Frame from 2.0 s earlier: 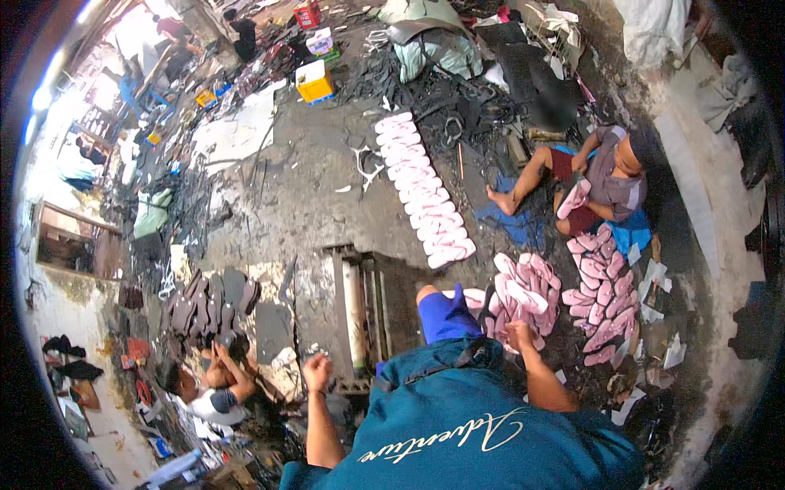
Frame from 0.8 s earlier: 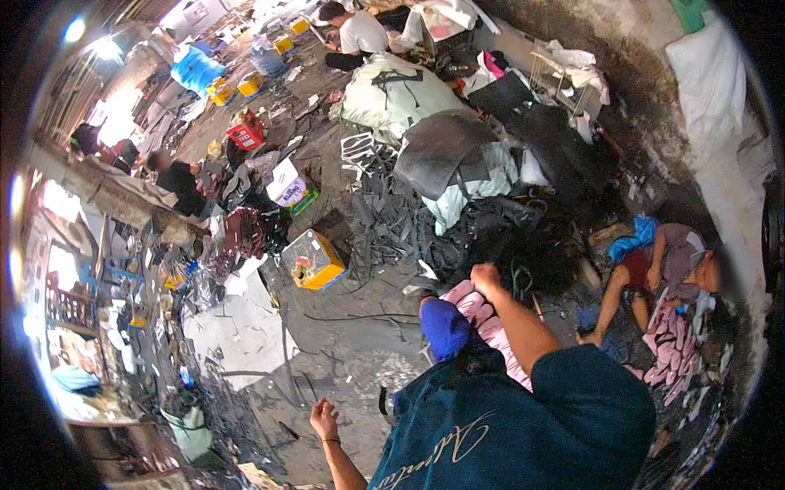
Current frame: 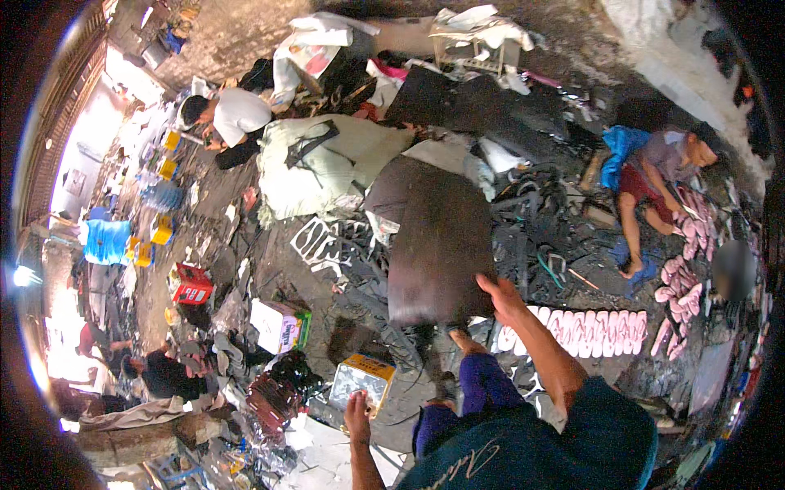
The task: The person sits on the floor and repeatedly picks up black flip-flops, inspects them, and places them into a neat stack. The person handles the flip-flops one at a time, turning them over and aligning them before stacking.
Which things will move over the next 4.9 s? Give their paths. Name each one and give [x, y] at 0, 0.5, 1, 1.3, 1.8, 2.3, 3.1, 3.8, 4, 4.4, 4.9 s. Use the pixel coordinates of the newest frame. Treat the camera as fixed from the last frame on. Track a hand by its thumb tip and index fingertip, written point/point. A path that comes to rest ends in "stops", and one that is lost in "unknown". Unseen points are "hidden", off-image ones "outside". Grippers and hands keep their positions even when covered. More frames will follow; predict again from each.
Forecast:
small black rubber sheet: [439, 245] [530, 448] [613, 452] [668, 407] [707, 367] [736, 325] [754, 299] [747, 295] [746, 300] [743, 304] [743, 311]
left hand: [365, 397]/[366, 392] [515, 421]/[513, 417] [628, 422]/[626, 415] [686, 383]/[682, 374] [728, 342]/[726, 338] [751, 309]/[747, 312] unknown
right hand: [480, 276]/[475, 279] [549, 462]/[549, 462] [609, 478]/[603, 477] [665, 431]/[665, 426] [702, 405]/[701, 407] [695, 435]/[690, 439] [692, 400]/[691, 401] [681, 395]/[676, 395] [684, 377]/[679, 377] [688, 395]/[683, 404] [676, 401]/[676, 408]

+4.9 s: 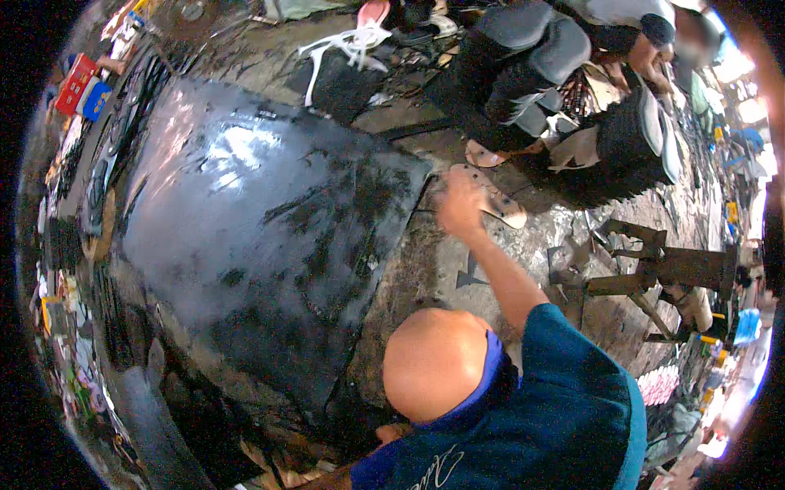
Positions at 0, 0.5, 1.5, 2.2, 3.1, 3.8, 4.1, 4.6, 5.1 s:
small black rubber sheet: [153, 429] [164, 446] [172, 456] [180, 443] [203, 425] [189, 256] [235, 278] [245, 299] [245, 299]
beige sole template: [491, 197] [453, 230] [369, 301] [356, 259] [496, 242] stops
right hand: [440, 197]/[448, 173] [495, 198]/[484, 178] [365, 323]/[347, 315] [360, 263]/[341, 258] [335, 240]/[328, 263] [145, 139]/[143, 155] [245, 234]/[251, 227] [264, 271]/[258, 261] [269, 311]/[261, 306]

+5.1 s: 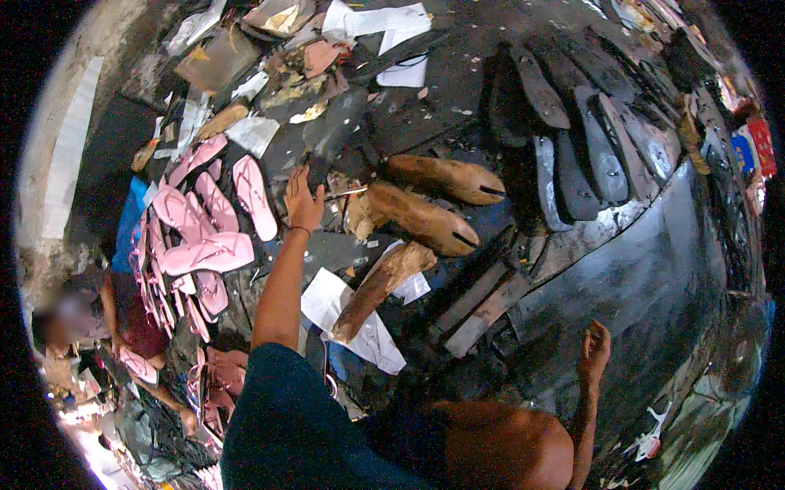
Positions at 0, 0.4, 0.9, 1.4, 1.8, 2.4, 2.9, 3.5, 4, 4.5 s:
dark sole-shaped piece: hidden hidden [637, 345] [697, 250] [693, 207] [683, 228] [680, 259] [691, 254] [683, 331] [678, 308]
left hand: [319, 187]/[301, 167] [349, 203]/[333, 180] [605, 337]/[609, 319] [618, 229]/[623, 211] [610, 238]/[614, 217] [606, 238]/[607, 216] [605, 233]/[606, 211] [610, 237]/[613, 215] [613, 232]/[618, 211] [609, 222]/[613, 200]
right hand: [588, 331]/[592, 321] [544, 324]/[553, 310] [640, 345]/[641, 342] [695, 256]/[703, 245] [695, 199]/[695, 186] [679, 222]/[677, 210] [687, 248]/[685, 234] [686, 235]/[684, 236] [682, 314]/[682, 310] [679, 291]/[679, 290]

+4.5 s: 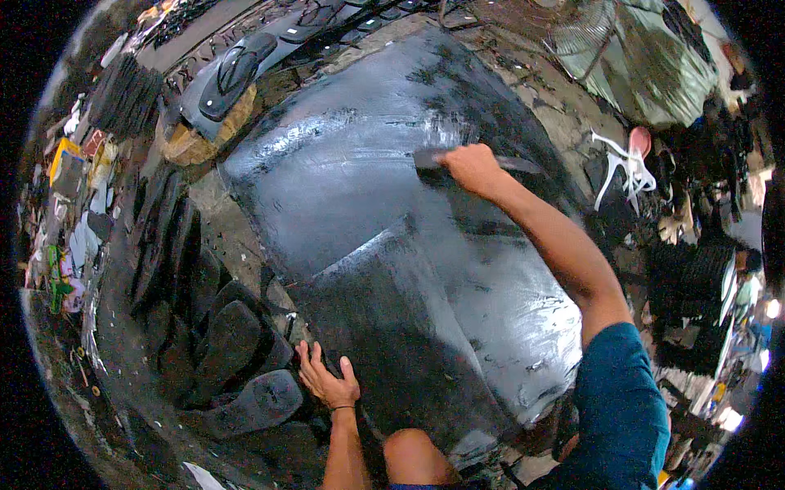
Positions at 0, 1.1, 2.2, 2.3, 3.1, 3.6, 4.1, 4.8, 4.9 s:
dark sole-shaped piece: [478, 162] [549, 197] [531, 220] [546, 204] [599, 195] [578, 215] [561, 377] [576, 366] [632, 361]
left hand: [343, 358]/[315, 344] [344, 356]/[318, 342] [340, 351]/[314, 338] [348, 345]/[323, 330] [344, 339]/[318, 325] [344, 342]/[318, 329] [334, 343]/[309, 328] [317, 349]/[293, 333] [373, 383]/[348, 368]
right hand: [451, 158]/[450, 156] [550, 179]/[542, 164] [521, 216]/[507, 197] [521, 220]/[507, 201] [573, 192]/[571, 180] [555, 216]/[548, 211] [556, 376]/[546, 365] [582, 377]/[573, 363] [627, 378]/[625, 365]

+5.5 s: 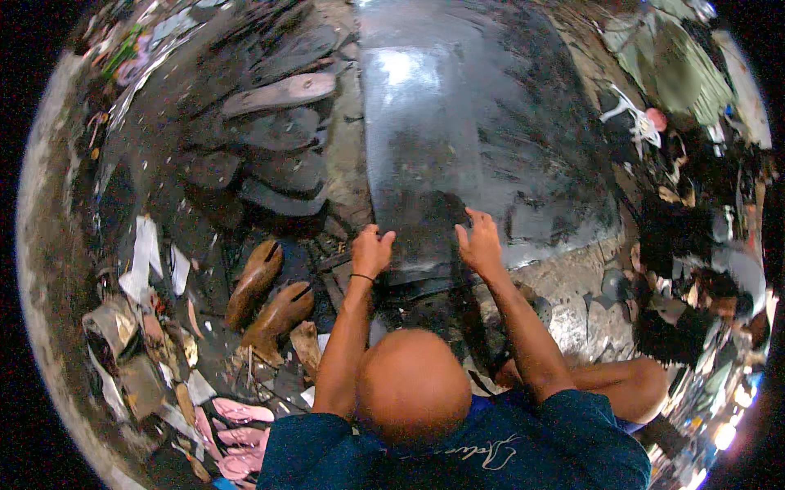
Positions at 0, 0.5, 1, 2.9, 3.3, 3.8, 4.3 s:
small black rubber sheet: [423, 165] [420, 161] [420, 161] hidden [444, 194] [438, 193] [440, 175]
black flip-flop: [280, 94] [280, 94] [289, 90] [612, 159] [578, 163] [515, 180] [429, 221]
left hand: [392, 235]/[376, 227] [312, 135]/[289, 111] [244, 112]/[248, 90] unknown
right hand: [458, 228]/[468, 210] [441, 232]/[445, 219] [505, 237]/[507, 232] [613, 216]/[609, 206] [617, 213]/[608, 205] [567, 208]/[557, 203] [492, 237]/[495, 226]

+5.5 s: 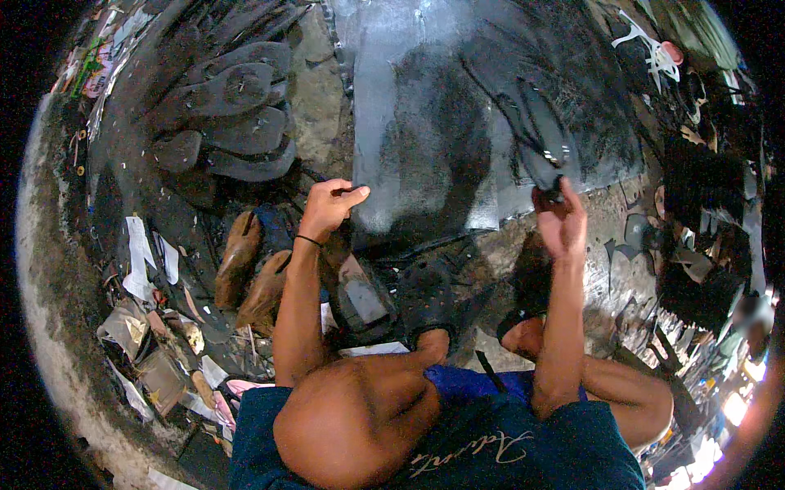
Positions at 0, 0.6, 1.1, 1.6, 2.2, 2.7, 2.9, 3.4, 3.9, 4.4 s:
small black rubber sheet: [417, 129] [422, 114] stops
black flip-flop: [530, 122] [432, 185] [431, 169] [440, 188] [397, 156] [404, 160] [402, 140] [385, 161] stops
left hand: [366, 190]/[355, 196] [378, 161]/[365, 144] [377, 141]/[369, 121] [371, 198]/[359, 186] [388, 104]/[391, 79] [405, 112]/[403, 86] [390, 96]/[374, 63] [220, 152]/[195, 139] [220, 184]/[218, 196] [213, 130]/[191, 131]
right hand: [565, 183]/[555, 174] [487, 210]/[500, 200] [478, 205]/[491, 203] [496, 181]/[507, 165] [417, 218]/[436, 211] [417, 216]/[448, 201] [429, 210]/[458, 188] [431, 189]/[439, 176] [283, 138]/[293, 99] [344, 145]/[348, 133]

